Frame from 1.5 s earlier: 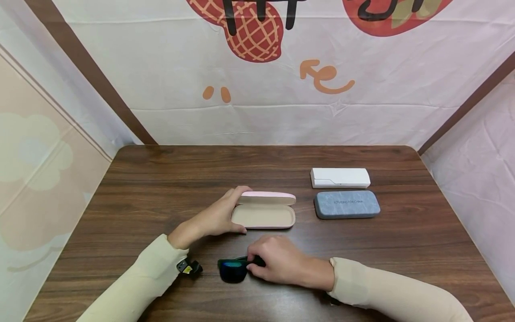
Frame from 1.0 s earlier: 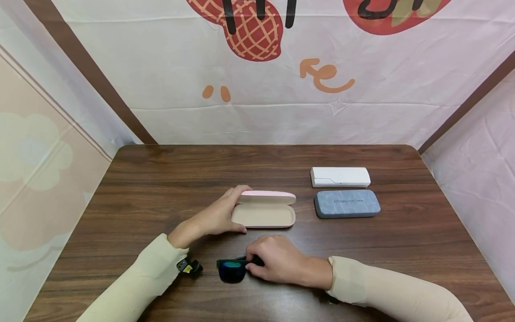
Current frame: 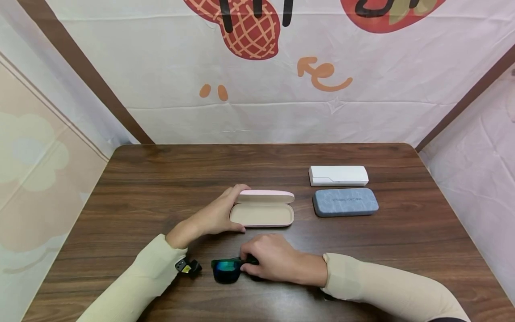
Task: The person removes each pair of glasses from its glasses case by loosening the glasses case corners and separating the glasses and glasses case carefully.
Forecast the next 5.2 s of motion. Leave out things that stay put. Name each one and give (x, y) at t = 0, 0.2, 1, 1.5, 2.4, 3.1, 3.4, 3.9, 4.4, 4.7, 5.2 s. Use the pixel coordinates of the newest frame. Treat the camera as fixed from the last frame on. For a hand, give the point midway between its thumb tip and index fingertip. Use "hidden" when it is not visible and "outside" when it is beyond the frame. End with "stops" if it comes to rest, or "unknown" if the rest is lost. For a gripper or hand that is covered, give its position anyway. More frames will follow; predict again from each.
right hand: (233, 267) (233, 266) (232, 264) (231, 262) (237, 251) (243, 245) (245, 235) unknown

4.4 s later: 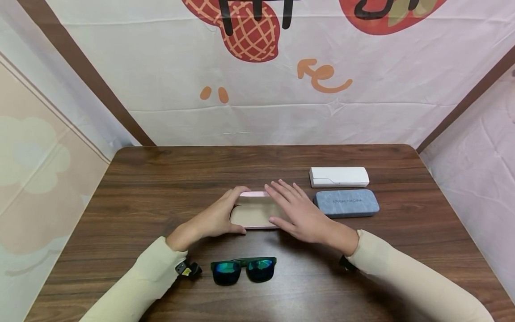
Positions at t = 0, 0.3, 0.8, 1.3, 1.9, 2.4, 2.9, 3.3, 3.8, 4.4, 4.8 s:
right hand: (257, 202) (262, 195) (266, 192) (266, 191) (264, 193) (262, 196) (263, 199) (264, 201) (263, 204) stops

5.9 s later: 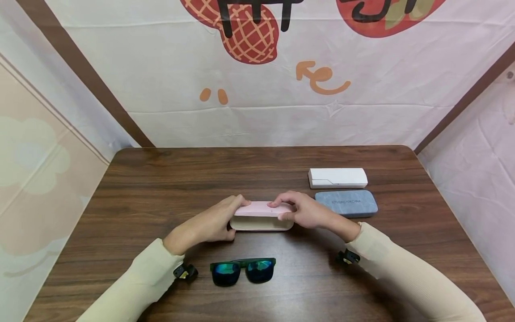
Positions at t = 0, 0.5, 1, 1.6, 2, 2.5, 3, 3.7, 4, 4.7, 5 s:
pink glasses case: (262, 216) (261, 217) (260, 217) (261, 217) (260, 218) (260, 219) (260, 219) (259, 208) (257, 203) (253, 191) (250, 186)
left hand: (232, 218) (232, 221) (236, 223) (238, 222) (237, 223) (237, 224) (237, 225) (235, 213) (234, 206) (229, 195) (226, 189)
right hand: (264, 214) (264, 219) (263, 221) (264, 217) (264, 216) (264, 218) (265, 218) (264, 207) (262, 202) (258, 190) (254, 184)

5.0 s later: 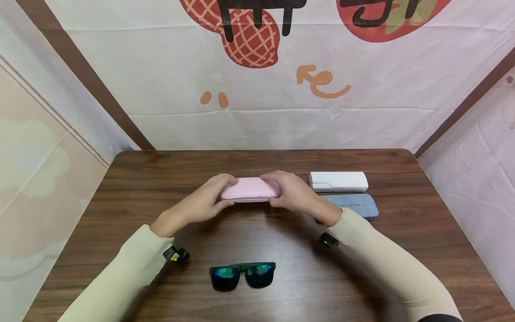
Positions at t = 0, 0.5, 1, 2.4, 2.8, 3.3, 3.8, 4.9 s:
pink glasses case: (250, 189) (245, 183) (240, 177) (227, 165) stops
left hand: (226, 192) (221, 185) (217, 179) (207, 167) stops
right hand: (255, 187) (250, 180) (246, 175) (234, 162) (231, 162) stops

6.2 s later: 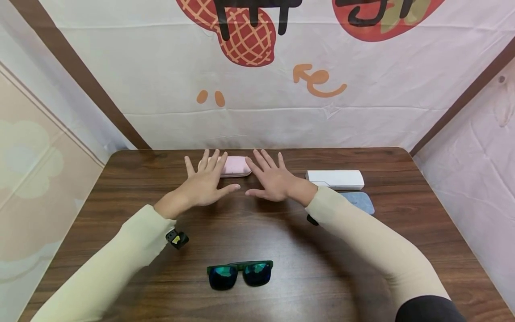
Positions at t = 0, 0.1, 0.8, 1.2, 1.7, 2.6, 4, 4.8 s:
right hand: (235, 174) (237, 177) (244, 183) (251, 187) (262, 192) unknown

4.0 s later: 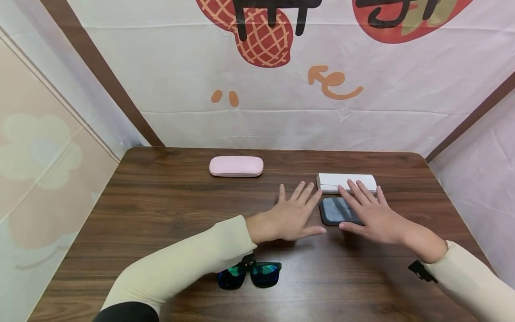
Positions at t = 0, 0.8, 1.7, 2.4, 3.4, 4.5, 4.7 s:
left hand: (314, 208) (325, 209) (331, 216) (329, 216) (327, 216) (318, 215) (314, 214)
right hand: (327, 205) (350, 208) (353, 213) (357, 213) (358, 213) (351, 213) (346, 211)

